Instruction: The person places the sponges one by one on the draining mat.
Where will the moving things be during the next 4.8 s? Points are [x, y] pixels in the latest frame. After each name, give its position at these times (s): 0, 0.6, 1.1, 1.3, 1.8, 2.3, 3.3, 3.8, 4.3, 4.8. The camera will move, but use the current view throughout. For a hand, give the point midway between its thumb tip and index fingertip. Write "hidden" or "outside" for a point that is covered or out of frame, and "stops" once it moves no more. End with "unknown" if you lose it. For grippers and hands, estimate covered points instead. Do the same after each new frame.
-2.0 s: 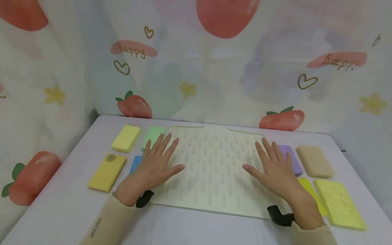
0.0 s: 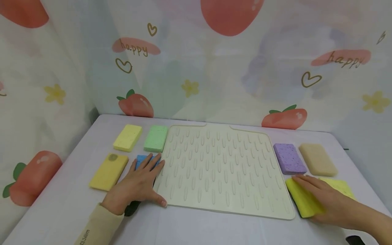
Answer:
bright yellow sponge with dark scouring pad: [306, 197] [305, 193] [283, 183] [276, 181] [253, 177] [234, 177] [201, 176] [185, 178] [176, 179] [174, 178]
right hand: [305, 196] [304, 193] [281, 184] [272, 181] [251, 176] [232, 176] [199, 175] [184, 176] [176, 177] [174, 177]

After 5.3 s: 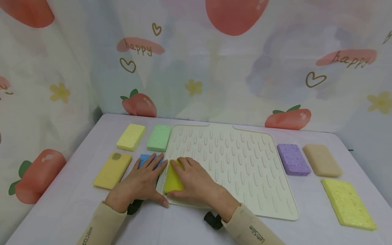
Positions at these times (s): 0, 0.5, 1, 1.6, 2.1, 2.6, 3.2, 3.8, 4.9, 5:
right hand: [177, 176] [186, 170] [203, 165] [228, 165] [250, 166] [272, 171] [296, 175] [315, 180] [332, 195] [332, 194]

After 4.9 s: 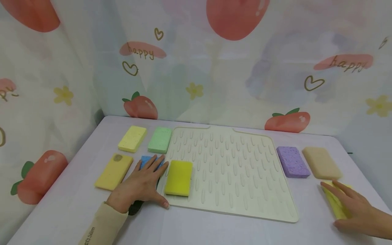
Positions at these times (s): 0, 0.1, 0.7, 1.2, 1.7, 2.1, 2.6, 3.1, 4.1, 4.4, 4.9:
large speckled pale yellow sponge: [349, 205] [349, 205] [347, 205] [348, 206] [345, 204] [334, 196] [317, 187] [300, 184] [265, 179] [254, 180] [237, 181]
right hand: [331, 197] [331, 196] [335, 200] [336, 201] [332, 196] [323, 193] [308, 186] [290, 184] [256, 180] [247, 179] [233, 178]

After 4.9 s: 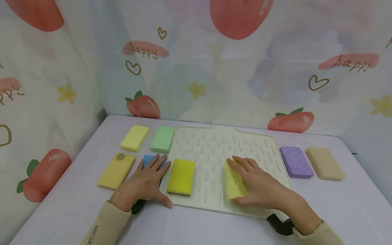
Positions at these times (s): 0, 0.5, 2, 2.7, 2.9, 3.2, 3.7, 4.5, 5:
large speckled pale yellow sponge: [239, 181] [225, 182] [213, 182] stops
right hand: [235, 178] [222, 180] [209, 182] [219, 173] [229, 167] [239, 164] [256, 163] [287, 163] [292, 163]

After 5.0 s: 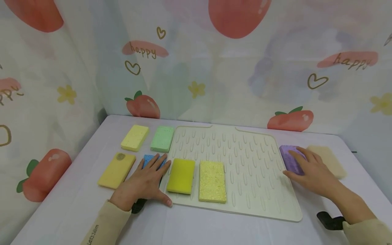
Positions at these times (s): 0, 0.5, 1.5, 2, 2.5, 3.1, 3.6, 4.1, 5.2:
purple sponge: [296, 161] [296, 161] [295, 161] [295, 159] [292, 159] [280, 162] [269, 169] [262, 174] [244, 183]
right hand: [292, 162] [290, 158] [290, 155] [292, 152] [286, 154] [276, 158] [265, 165] [257, 170] [239, 184]

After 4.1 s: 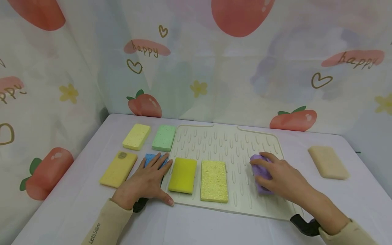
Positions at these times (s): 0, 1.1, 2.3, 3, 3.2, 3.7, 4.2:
purple sponge: [264, 174] [245, 182] stops
right hand: [259, 170] [241, 184] [240, 179] [280, 161] [290, 161] [311, 161] [323, 158]

